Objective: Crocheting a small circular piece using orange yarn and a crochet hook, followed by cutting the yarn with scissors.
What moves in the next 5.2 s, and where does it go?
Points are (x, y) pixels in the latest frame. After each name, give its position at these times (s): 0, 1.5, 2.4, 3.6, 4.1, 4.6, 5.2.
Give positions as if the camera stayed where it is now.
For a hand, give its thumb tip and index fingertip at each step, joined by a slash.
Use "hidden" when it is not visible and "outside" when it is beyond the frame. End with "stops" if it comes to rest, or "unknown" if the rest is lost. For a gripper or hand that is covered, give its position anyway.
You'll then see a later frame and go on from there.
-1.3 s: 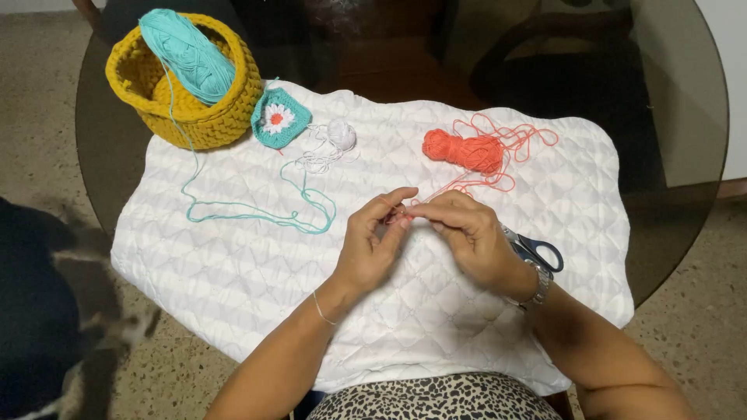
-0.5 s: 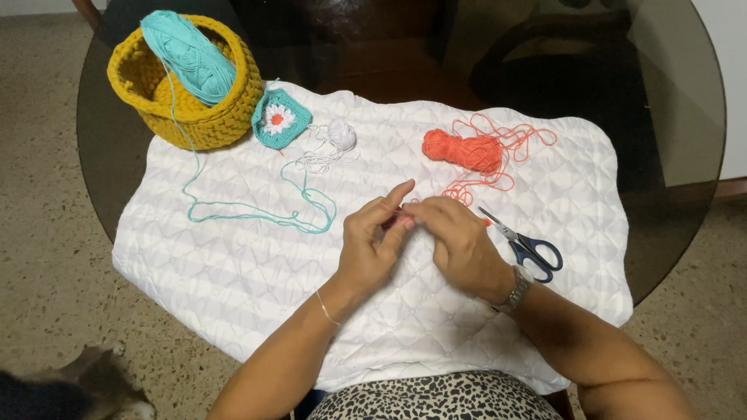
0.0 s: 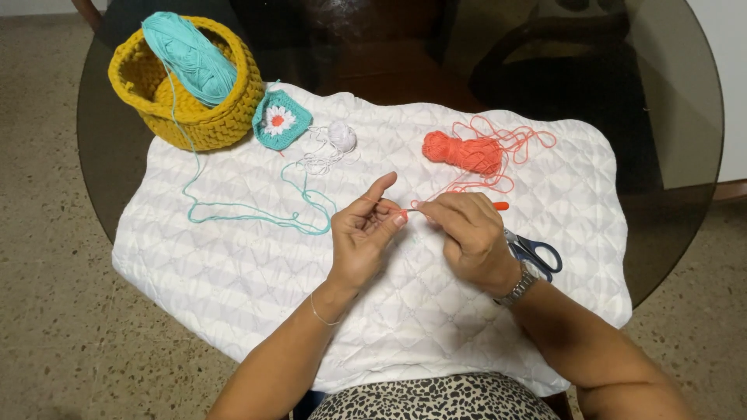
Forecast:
orange-handled crochet hook: (453, 208) (454, 208) (449, 216) (430, 224) (432, 227) (454, 222) (441, 235)
small orange crochet piece: (399, 218) (399, 226) (406, 226) (407, 223) (409, 225) (420, 224) (419, 225)
left hand: (404, 216)/(389, 175) (400, 220)/(402, 176) (408, 223)/(404, 182) (418, 232)/(411, 190) (408, 220)/(405, 195) (428, 241)/(421, 188) (418, 227)/(386, 167)
right hand: (448, 212)/(418, 208) (447, 211)/(424, 213) (443, 215)/(413, 216) (432, 219)/(409, 213) (428, 228)/(415, 221) (424, 217)/(426, 224) (424, 227)/(418, 218)

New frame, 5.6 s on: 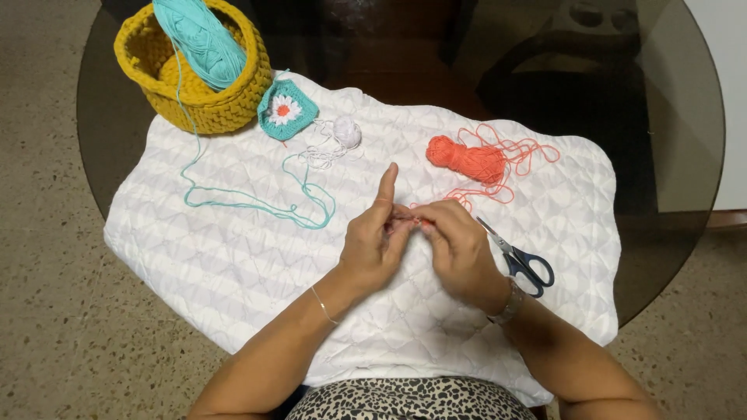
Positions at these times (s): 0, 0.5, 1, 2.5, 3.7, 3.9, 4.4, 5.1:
orange-handled crochet hook: (434, 223) (453, 217) (454, 215) (431, 234) (457, 220) (446, 228) (451, 227) (428, 241)
left hand: (411, 223)/(393, 170) (407, 218)/(388, 168) (403, 219)/(392, 169) (405, 230)/(413, 193) (400, 218)/(401, 183) (405, 223)/(409, 187) (429, 249)/(416, 186) (414, 223)/(406, 181)
right hand: (426, 220)/(409, 212) (435, 216)/(419, 209) (440, 214)/(420, 213) (422, 229)/(415, 211) (444, 221)/(415, 221) (430, 227)/(415, 217) (419, 222)/(414, 225) (418, 230)/(411, 213)

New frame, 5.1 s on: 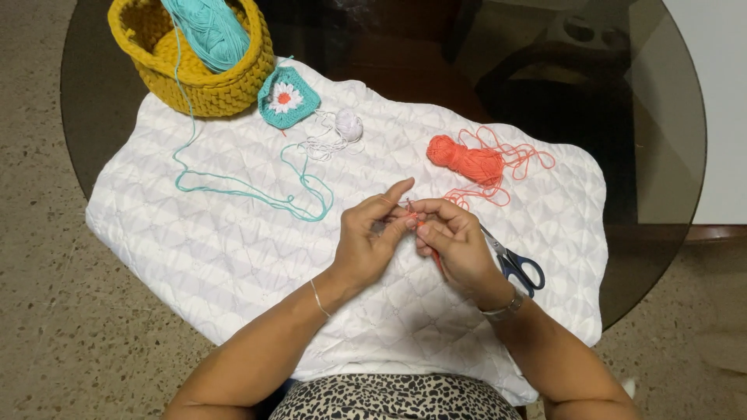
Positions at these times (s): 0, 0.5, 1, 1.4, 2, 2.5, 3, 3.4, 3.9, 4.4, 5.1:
orange-handled crochet hook: (427, 238) (454, 215) (439, 227) (431, 229) (446, 227) (448, 223) (430, 242) (443, 228) (447, 227) (437, 232) (454, 215)
small orange crochet piece: (414, 220) (405, 219) (404, 225) (412, 225) (403, 231) (408, 225) (411, 222) (408, 224) (416, 221) (414, 223) (406, 221)
left hand: (415, 219)/(410, 177) (406, 217)/(391, 168) (409, 221)/(406, 181) (413, 222)/(402, 169) (408, 225)/(415, 184) (408, 223)/(408, 187) (416, 226)/(409, 180) (404, 217)/(402, 173) (428, 243)/(418, 184) (413, 222)/(399, 169) (408, 218)/(398, 174)
right hand: (418, 227)/(411, 209) (441, 212)/(420, 210) (419, 230)/(413, 217) (418, 227)/(416, 212) (428, 228)/(422, 224) (429, 221)/(418, 214) (418, 234)/(414, 218) (430, 225)/(414, 214) (418, 223)/(418, 220) (418, 231)/(413, 214) (438, 211)/(422, 206)

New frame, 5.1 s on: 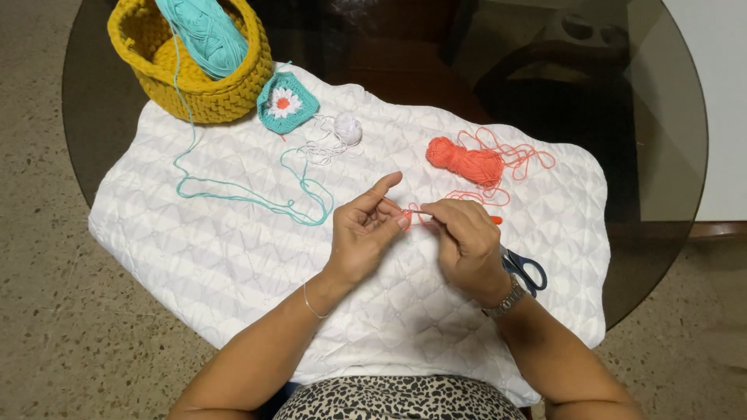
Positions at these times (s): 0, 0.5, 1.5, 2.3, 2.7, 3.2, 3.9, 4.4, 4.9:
orange-handled crochet hook: (453, 216) (434, 230) (457, 217) (450, 226) (445, 229) (458, 224) (449, 228) (432, 221) (444, 225)
left hand: (408, 219)/(397, 175) (408, 223)/(407, 185) (400, 224)/(410, 185) (411, 227)/(414, 191) (412, 227)/(407, 184) (402, 219)/(402, 180) (421, 231)/(410, 186) (416, 222)/(415, 188) (412, 224)/(396, 174)
right hand: (437, 212)/(421, 207) (421, 232)/(412, 219) (455, 217)/(423, 216) (433, 224)/(419, 220) (435, 220)/(413, 213) (449, 220)/(413, 219) (415, 223)/(412, 228) (421, 220)/(407, 209) (426, 220)/(412, 214)

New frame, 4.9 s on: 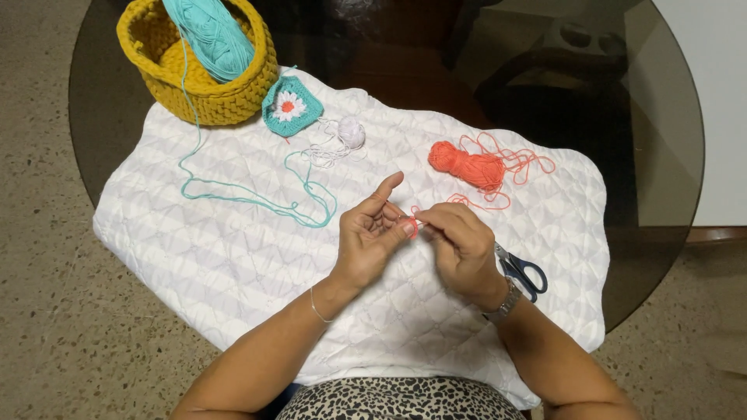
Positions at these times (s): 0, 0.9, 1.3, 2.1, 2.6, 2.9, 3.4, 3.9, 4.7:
orange-handled crochet hook: (446, 226) (457, 218) (445, 230) (457, 217) (445, 231) (448, 226) (446, 231) (444, 232) (431, 240)
left hand: (414, 225)/(399, 176) (409, 223)/(398, 177) (405, 221)/(405, 182) (409, 226)/(411, 186) (419, 236)/(420, 198) (418, 231)/(419, 207) (393, 213)/(406, 183) (419, 231)/(398, 174) (413, 226)/(394, 174)
right hand: (428, 222)/(415, 215) (444, 217)/(426, 215) (430, 225)/(421, 219) (446, 217)/(425, 212) (411, 224)/(411, 217) (416, 218)/(417, 215) (412, 226)/(413, 220) (419, 222)/(424, 216) (424, 234)/(416, 209)

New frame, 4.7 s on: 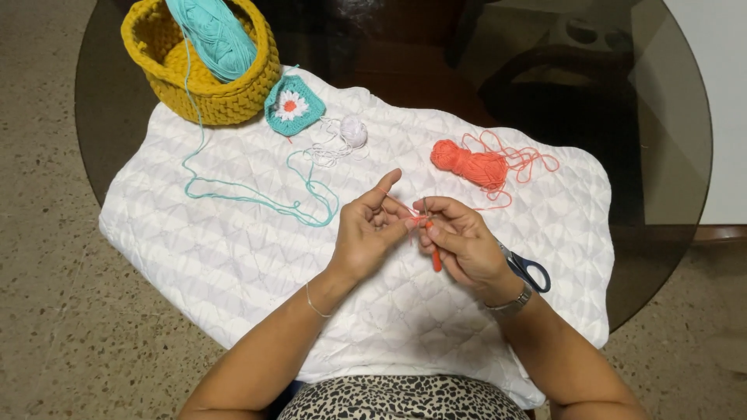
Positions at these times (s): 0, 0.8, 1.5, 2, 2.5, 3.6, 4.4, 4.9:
orange-handled crochet hook: (433, 237) (458, 215) (429, 235) (435, 226) (449, 224) (462, 213) (432, 236) (462, 215)
small orange crochet piece: (416, 222) (408, 226) (416, 218) (409, 215) (414, 222) (407, 220) (422, 223) (400, 225)
left hand: (415, 223)/(397, 171) (410, 223)/(403, 179) (411, 216)/(398, 171) (410, 216)/(419, 187) (420, 236)/(412, 177) (411, 218)/(400, 169) (418, 222)/(406, 173) (404, 218)/(412, 181)
right hand: (426, 231)/(419, 206) (445, 216)/(420, 214) (419, 227)/(415, 210) (428, 226)/(417, 206) (430, 219)/(421, 207) (452, 212)/(426, 207) (423, 228)/(418, 212) (453, 217)/(424, 220)

